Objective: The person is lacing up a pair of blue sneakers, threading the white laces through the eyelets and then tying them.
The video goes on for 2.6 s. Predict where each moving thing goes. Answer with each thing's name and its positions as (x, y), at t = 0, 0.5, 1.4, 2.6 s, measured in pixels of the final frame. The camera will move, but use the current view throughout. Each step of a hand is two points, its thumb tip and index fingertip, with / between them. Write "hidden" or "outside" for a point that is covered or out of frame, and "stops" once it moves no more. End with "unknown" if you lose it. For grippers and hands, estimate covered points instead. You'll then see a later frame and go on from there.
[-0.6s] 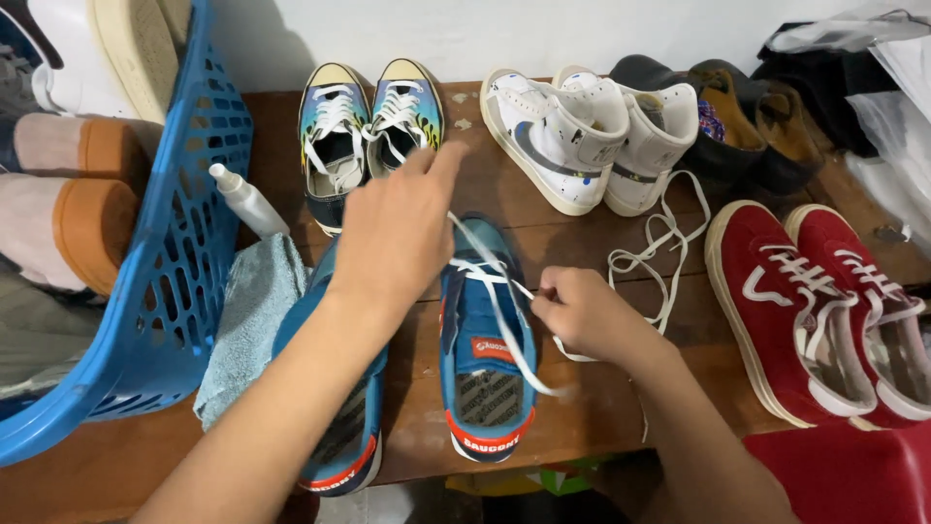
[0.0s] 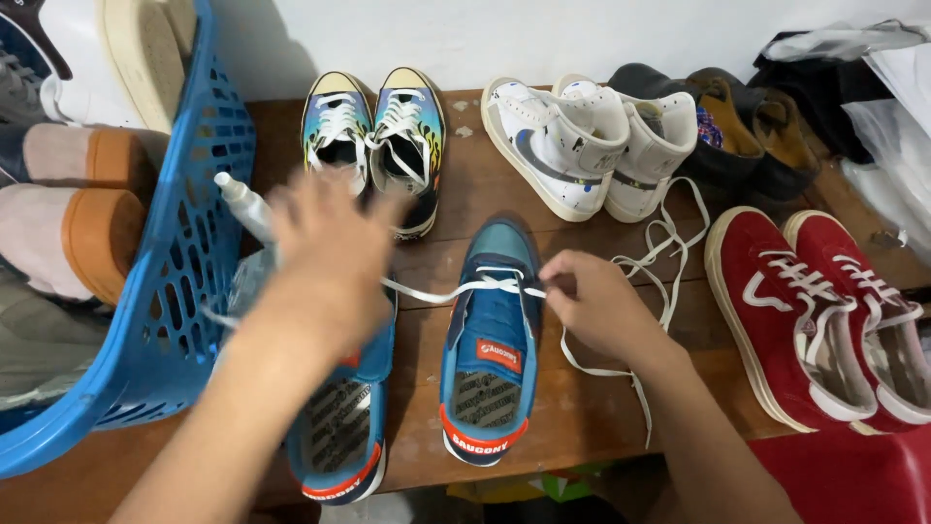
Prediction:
white shoelace of the blue sneaker: (492, 285) (503, 283) (482, 288) (466, 282)
left hand: (336, 300)/(403, 199) (464, 303)/(481, 264) (463, 289)/(451, 312) (450, 289)/(450, 301)
right hand: (551, 294)/(536, 287) (530, 294)/(530, 295) (511, 287)/(508, 276) (486, 279)/(482, 257)

